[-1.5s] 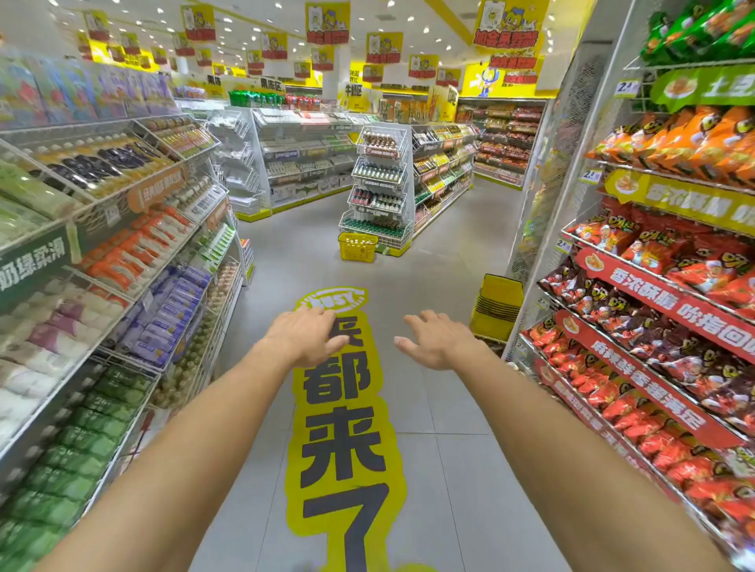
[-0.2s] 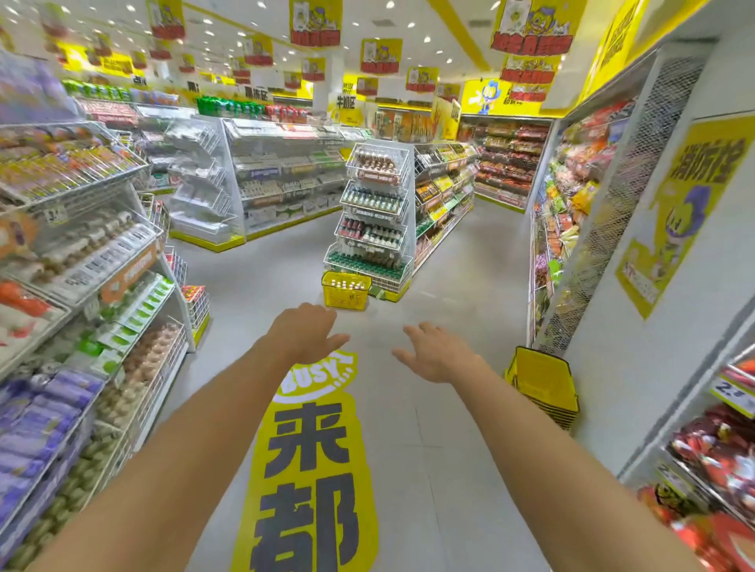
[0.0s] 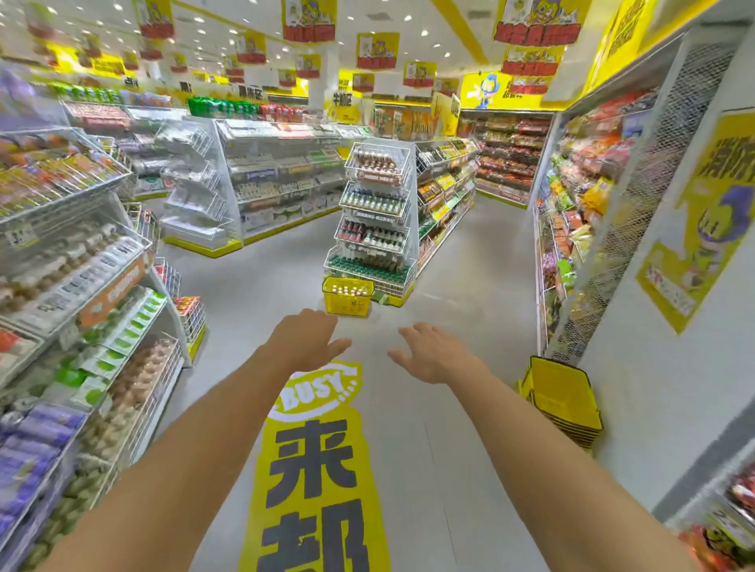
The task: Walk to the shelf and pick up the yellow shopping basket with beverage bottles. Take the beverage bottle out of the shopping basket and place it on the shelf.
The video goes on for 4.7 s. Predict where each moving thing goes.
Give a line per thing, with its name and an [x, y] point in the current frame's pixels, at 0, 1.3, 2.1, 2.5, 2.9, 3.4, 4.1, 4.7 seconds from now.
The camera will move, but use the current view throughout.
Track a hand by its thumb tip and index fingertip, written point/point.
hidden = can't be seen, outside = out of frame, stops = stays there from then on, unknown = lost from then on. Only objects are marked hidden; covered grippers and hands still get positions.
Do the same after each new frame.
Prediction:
left hand: [346, 340]/[328, 326] [332, 202]/[324, 202] [321, 190]/[315, 190] [335, 194]/[329, 194] [342, 201]/[337, 202] [336, 238]/[333, 241] [338, 279]/[335, 280] [336, 285]/[336, 285]
right hand: [391, 350]/[404, 330] [349, 210]/[356, 208] [339, 196]/[343, 197] [350, 199]/[354, 200] [354, 205]/[359, 207] [352, 239]/[356, 243] [354, 280]/[358, 283] [353, 287]/[356, 288]

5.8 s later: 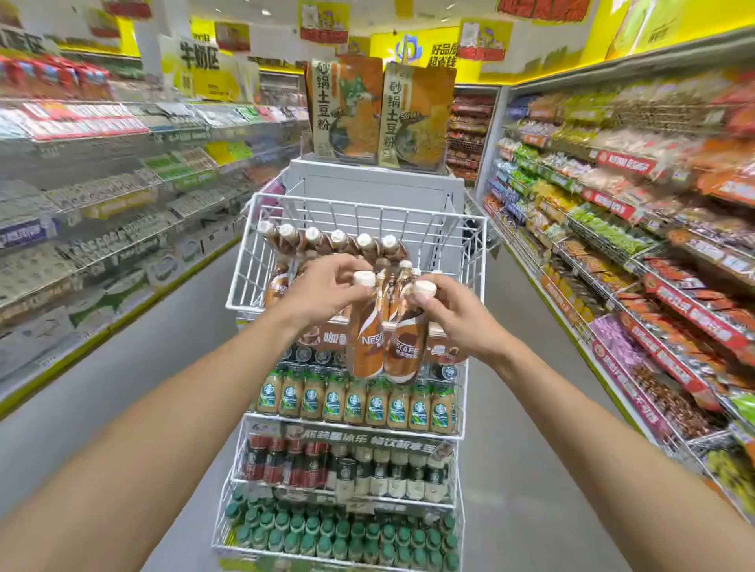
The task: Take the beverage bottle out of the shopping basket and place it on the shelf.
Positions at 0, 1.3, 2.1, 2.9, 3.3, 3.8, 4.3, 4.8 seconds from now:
brown Nescafe coffee bottle: [366, 328] [410, 289] [390, 296] [393, 286] stops
brown Nescafe coffee bottle: [408, 334] [432, 295] [425, 308] [426, 296] stops
left hand: [371, 293]/[373, 273] [417, 263]/[416, 258] [401, 270]/[387, 262] [398, 280]/[375, 269] [377, 334]/[352, 315] [319, 520]/[296, 511] outside outside
right hand: [418, 292]/[416, 288] [431, 262]/[429, 259] [424, 277]/[430, 276] [421, 273]/[434, 262] [409, 330]/[427, 308] [365, 519]/[377, 494] outside outside

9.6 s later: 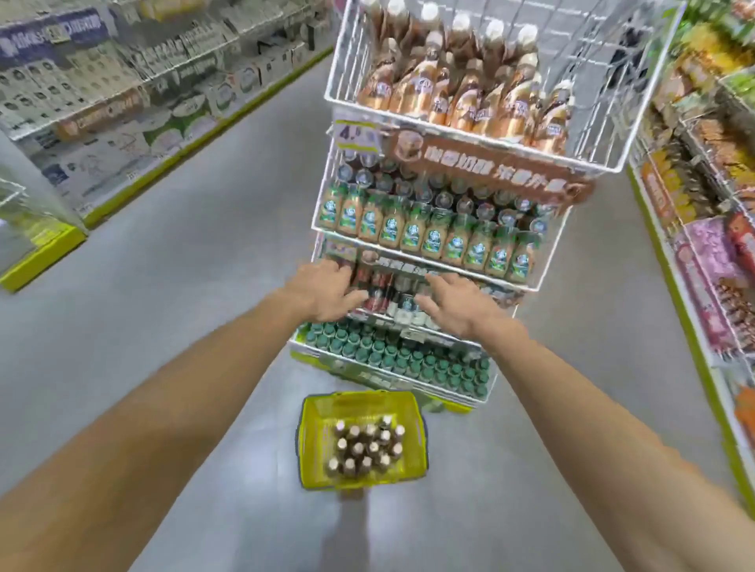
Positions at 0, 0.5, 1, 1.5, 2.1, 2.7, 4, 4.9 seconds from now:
brown Nescafe coffee bottle: [341, 429] [341, 429] [341, 438] [346, 393] [412, 99] [436, 55] [388, 88] [383, 84]
brown Nescafe coffee bottle: [355, 434] [355, 434] [351, 444] [362, 394] [461, 95] [479, 54] [448, 105] [455, 97]
left hand: [365, 290]/[339, 285] [338, 455]/[325, 453] [342, 434]/[338, 428] [346, 387]/[344, 384] [423, 60]/[419, 51] [445, 8]/[446, 5] [401, 40]/[394, 51] [448, 162]/[421, 161]
right hand: [419, 296]/[432, 278] [365, 454]/[371, 438] [350, 438]/[358, 431] [364, 378]/[366, 376] [471, 55]/[472, 89] [493, 22]/[489, 38] [446, 58]/[473, 58] [508, 161]/[525, 140]

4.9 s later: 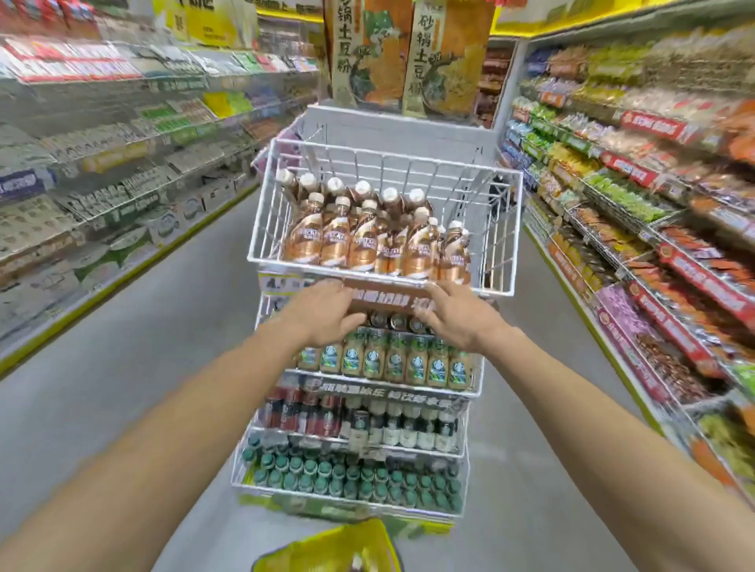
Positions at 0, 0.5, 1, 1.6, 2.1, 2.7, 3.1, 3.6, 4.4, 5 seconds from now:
brown Nescafe coffee bottle: outside outside outside outside [327, 362] [410, 233] [390, 247] stops
brown Nescafe coffee bottle: outside outside outside [335, 571] [367, 355] [453, 237] [448, 253] [444, 260] [446, 253] [446, 253]
left hand: [364, 315]/[341, 314] [308, 539]/[291, 532] outside outside [339, 339]/[321, 346] [414, 200]/[401, 209] [401, 216]/[392, 224] [397, 218]/[386, 224] [396, 246]/[370, 245] [345, 380]/[314, 372]
right hand: [416, 308]/[429, 284] [359, 533]/[363, 501] outside [334, 561]/[337, 552] [368, 322]/[377, 325] [455, 191]/[462, 215] [443, 214]/[455, 231] [439, 221]/[455, 237] [427, 235]/[440, 227] [391, 371]/[404, 340]

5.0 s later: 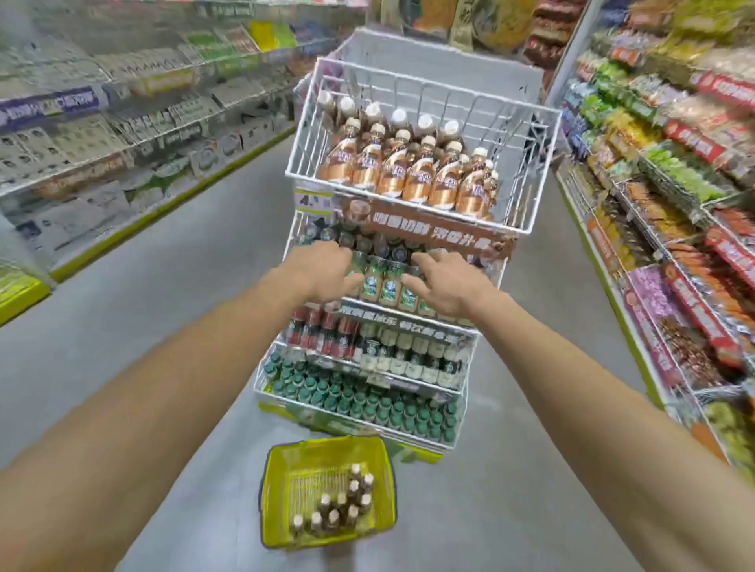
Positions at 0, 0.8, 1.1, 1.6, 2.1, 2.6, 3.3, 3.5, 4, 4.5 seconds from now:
brown Nescafe coffee bottle: [298, 525] [299, 531] [300, 533] [294, 495] [335, 272] [461, 152] [449, 161] [454, 159] [467, 169] [466, 173]
brown Nescafe coffee bottle: [324, 505] [324, 505] [318, 515] [314, 492] [369, 273] [493, 160] [476, 166] [481, 169] [503, 190] [502, 203]
left hand: [362, 275]/[337, 269] [305, 522]/[294, 514] [302, 525]/[296, 526] [298, 485]/[291, 485] [344, 261]/[344, 246] [468, 137]/[471, 122] [463, 150]/[446, 152] [467, 151]/[450, 150] [480, 158]/[464, 160] [481, 157]/[463, 156]
right hand: [403, 273]/[418, 254] [322, 508]/[327, 491] [319, 509]/[327, 505] [317, 480]/[322, 478] [373, 255]/[372, 258] [491, 135]/[485, 135] [466, 158]/[471, 151] [476, 155]/[475, 155] [496, 175]/[499, 176] [505, 182]/[507, 184]

